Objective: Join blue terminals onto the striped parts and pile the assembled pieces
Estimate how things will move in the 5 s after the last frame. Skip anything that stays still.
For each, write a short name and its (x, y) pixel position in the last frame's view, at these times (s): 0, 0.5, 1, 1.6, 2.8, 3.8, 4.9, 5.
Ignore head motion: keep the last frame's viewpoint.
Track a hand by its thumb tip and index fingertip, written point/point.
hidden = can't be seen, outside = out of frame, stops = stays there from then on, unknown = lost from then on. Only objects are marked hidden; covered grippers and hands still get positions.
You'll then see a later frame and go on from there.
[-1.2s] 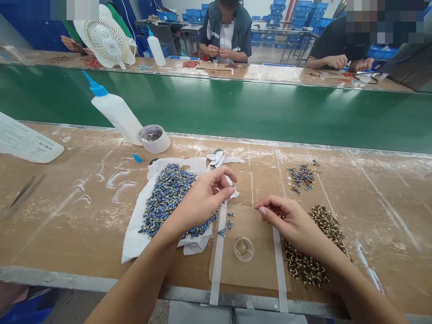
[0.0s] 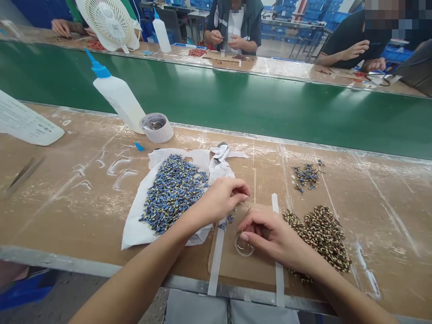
thin wooden glue stick: (244, 243) (248, 242) (248, 242) (266, 202) (263, 203) (261, 204) (244, 237) (244, 237)
left hand: (244, 198)/(250, 202) (242, 199)/(249, 202) (244, 204)/(250, 206) (254, 210)/(258, 209) (255, 211)/(255, 213) (252, 211)/(255, 212) (253, 207)/(255, 208) (253, 206)/(255, 208)
right hand: (243, 235)/(243, 237) (251, 237)/(253, 243) (250, 237)/(254, 243) (277, 200)/(277, 200) (269, 203)/(269, 204) (267, 208)/(267, 211) (306, 203)/(307, 206) (303, 206)/(304, 211)

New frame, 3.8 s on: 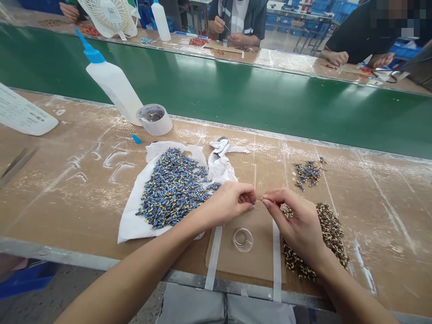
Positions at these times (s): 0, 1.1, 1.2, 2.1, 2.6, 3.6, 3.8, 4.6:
small blue terminal: (253, 205) (254, 201) (254, 201) (255, 200) (257, 194) (260, 194) (260, 196) (258, 202)
thin wooden glue stick: (260, 200) (242, 234) stops
black and gold striped part: hidden hidden hidden hidden (269, 192) (265, 192) (266, 195) (261, 201)
left hand: (251, 207)/(254, 208) (252, 203)/(254, 205) (252, 203)/(254, 204) (252, 203)/(254, 205) (255, 197)/(258, 199) (255, 191)/(258, 198) (254, 194)/(256, 200) (245, 200)/(251, 207)
right hand: (267, 204)/(266, 208) (306, 200)/(306, 203) (303, 203)/(303, 208) (287, 198)/(287, 201) (276, 198)/(275, 196) (268, 199)/(268, 200) (269, 201)/(271, 205) (265, 204)/(269, 210)

